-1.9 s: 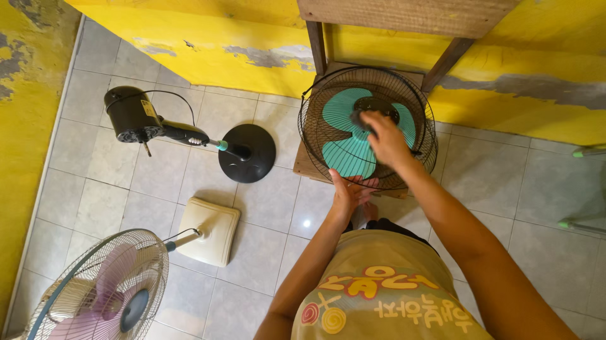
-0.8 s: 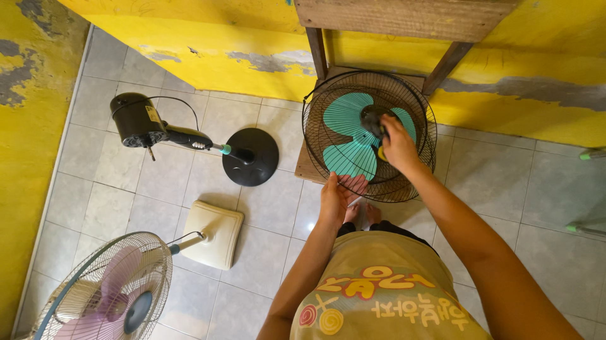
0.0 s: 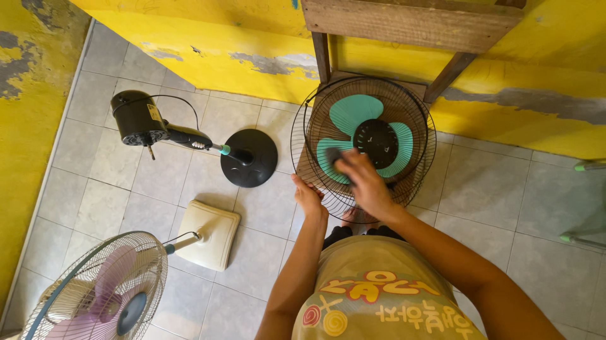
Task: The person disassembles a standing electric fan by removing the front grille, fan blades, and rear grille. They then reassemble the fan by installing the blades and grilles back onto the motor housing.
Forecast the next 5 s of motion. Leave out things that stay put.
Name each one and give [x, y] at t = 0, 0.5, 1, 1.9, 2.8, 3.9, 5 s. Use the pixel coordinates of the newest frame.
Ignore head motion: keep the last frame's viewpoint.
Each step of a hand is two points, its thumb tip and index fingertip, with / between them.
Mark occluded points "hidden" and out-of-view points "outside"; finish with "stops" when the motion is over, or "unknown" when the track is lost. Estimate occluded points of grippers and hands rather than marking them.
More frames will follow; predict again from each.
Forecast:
black wire grille with slotted hub: [365, 148] [356, 131] [367, 121] [369, 152] [401, 120] [410, 130] [402, 131]
grey and yellow cloth: [339, 161] [374, 102] [403, 95] [481, 92] [379, 135] [415, 78] [350, 176]
left hand: [291, 175]/[309, 185] [271, 173]/[289, 185] [273, 166]/[290, 180] [261, 161]/[262, 143] [303, 167]/[308, 152] [308, 168]/[314, 151] [311, 167]/[315, 152]
right hand: [355, 185]/[341, 165] [381, 130]/[374, 104] [404, 120]/[401, 97] [515, 86]/[495, 66] [384, 156]/[375, 139] [427, 98]/[422, 76] [354, 180]/[344, 172]

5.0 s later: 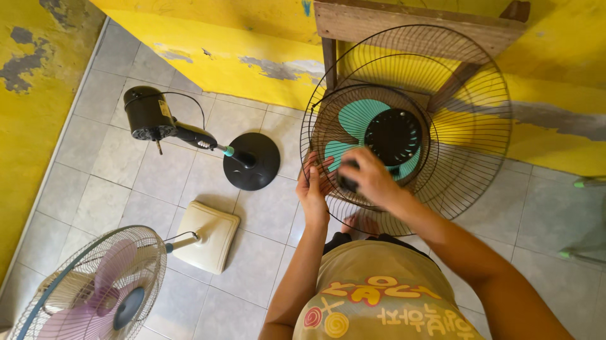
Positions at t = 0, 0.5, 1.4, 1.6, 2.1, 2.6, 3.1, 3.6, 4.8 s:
black wire grille with slotted hub: [402, 131] [377, 126] [347, 132] [316, 126] [325, 140] [371, 146] [367, 143] [370, 145] [374, 145]
grey and yellow cloth: [350, 176] [382, 171] [357, 183] [371, 170] [408, 169] [431, 190] [419, 197] [429, 181] [343, 240]
left hand: [312, 166]/[316, 152] [297, 170]/[297, 154] [281, 172]/[283, 160] [261, 176]/[260, 163] [276, 178]/[279, 172] [315, 166]/[321, 168] [326, 175]/[309, 176] [328, 178]/[310, 171] [312, 252]/[329, 225]
right hand: [354, 180]/[344, 172] [394, 184]/[384, 172] [361, 183]/[358, 168] [374, 171]/[374, 155] [417, 153]/[419, 155] [432, 172]/[437, 172] [419, 181]/[422, 180] [438, 173]/[446, 167] [342, 247]/[339, 226]

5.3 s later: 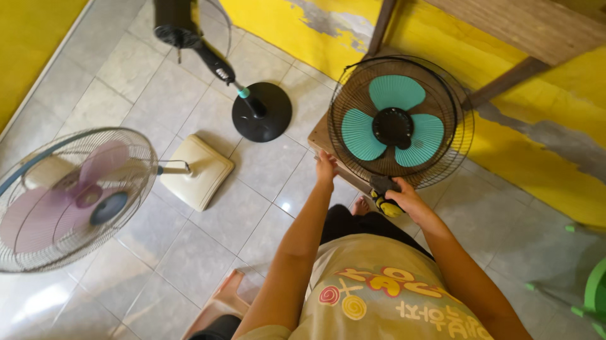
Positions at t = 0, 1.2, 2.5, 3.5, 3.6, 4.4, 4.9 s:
black fan rim ring: [394, 116] [394, 116] [366, 117] [412, 115] [415, 118] [405, 69] [430, 99]
grey and yellow cloth: [385, 196] [364, 174] [351, 177] [433, 152] [438, 158] [496, 175] [443, 55]
left hand: [322, 149]/[333, 153] [303, 121]/[305, 123] [332, 119]/[328, 112] [329, 57]/[340, 61] [334, 46]/[342, 51] [348, 30]/[366, 25] [414, 87]/[411, 79]
right hand: [387, 194]/[388, 180] [363, 173]/[375, 166] [351, 178]/[362, 160] [435, 152]/[441, 146] [439, 165]/[449, 150] [506, 163]/[526, 159] [448, 66]/[467, 55]

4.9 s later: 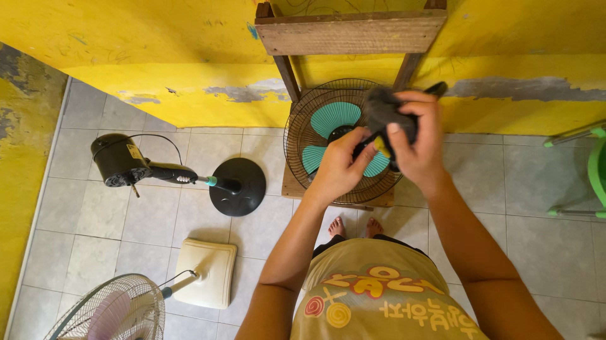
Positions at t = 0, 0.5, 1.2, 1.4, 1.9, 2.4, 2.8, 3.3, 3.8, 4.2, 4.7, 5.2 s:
black fan rim ring: [393, 123] [371, 139] [365, 131] [359, 117] [374, 126] [376, 132] [371, 131] [370, 135] [371, 130] [378, 132] [374, 120] [365, 138]
grey and yellow cloth: [386, 118] [399, 133] [394, 127] [384, 131] [385, 131] [432, 129] [428, 133] [407, 136] [397, 136] [426, 135] [425, 138] [412, 147]
left hand: [376, 148]/[370, 140] [350, 153]/[351, 143] [328, 143]/[327, 131] [343, 135]/[333, 140] [362, 139]/[355, 139] [337, 133]/[341, 132] [342, 140]/[336, 141] [348, 145]/[344, 144] [359, 150]/[359, 141] [333, 158]/[333, 150] [336, 155]/[332, 150] [339, 158]/[334, 158]
right hand: [396, 125]/[407, 110] [391, 119]/[409, 124] [392, 113]/[404, 119] [379, 119]/[396, 123] [381, 119]/[404, 125] [431, 108]/[443, 121] [426, 110]/[431, 118] [405, 115]/[417, 121] [395, 117]/[407, 123] [429, 111]/[432, 118] [421, 113]/[433, 126] [408, 125]/[416, 131]

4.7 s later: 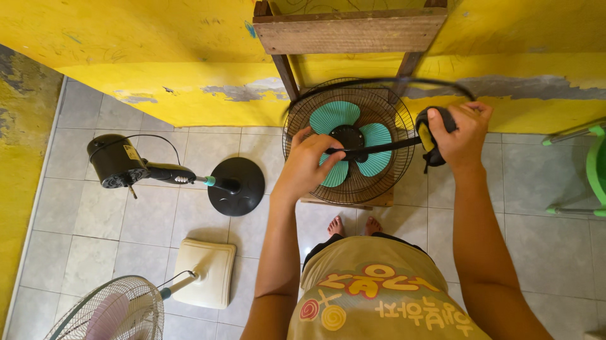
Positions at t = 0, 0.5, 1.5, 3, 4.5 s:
black fan rim ring: [381, 116] [372, 134] [375, 129] [391, 145] [391, 145]
grey and yellow cloth: [433, 133] [420, 143] [474, 118] [391, 175] outside
left hand: [344, 153]/[340, 148] [346, 156]/[342, 156] [353, 160]/[352, 156] [376, 165]/[374, 160] outside
right hand: [429, 107]/[441, 121] [416, 120]/[424, 126] [512, 105]/[494, 94] [389, 169]/[387, 159] outside

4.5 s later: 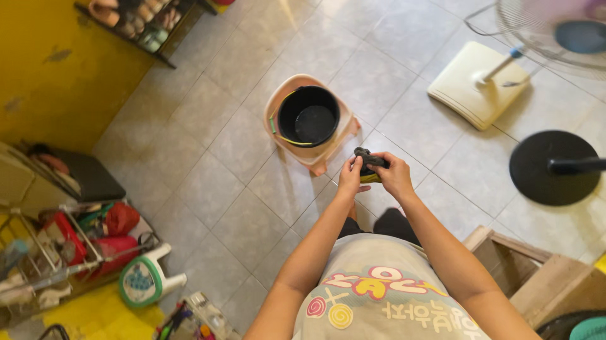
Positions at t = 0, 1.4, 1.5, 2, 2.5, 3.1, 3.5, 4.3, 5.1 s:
teal fan blade: [589, 331] [589, 331] [589, 331] [589, 331] [589, 331] [589, 331] [589, 331] [559, 337] outside
grey and yellow cloth: [370, 166] [289, 135] [289, 135] [289, 135] [289, 135] hidden hidden hidden hidden
left hand: [359, 158]/[359, 157] [279, 138]/[295, 137] [284, 130]/[300, 128] [394, 69]/[409, 74] [554, 196]/[561, 212] [558, 326]/[549, 330] [548, 304]/[551, 292] [599, 270]/[597, 271] [599, 243]/[604, 238]
right hand: [369, 166]/[372, 155] [303, 128]/[301, 131] [308, 120]/[305, 124] [437, 78]/[425, 75] [574, 233]/[573, 218] outside outside outside outside

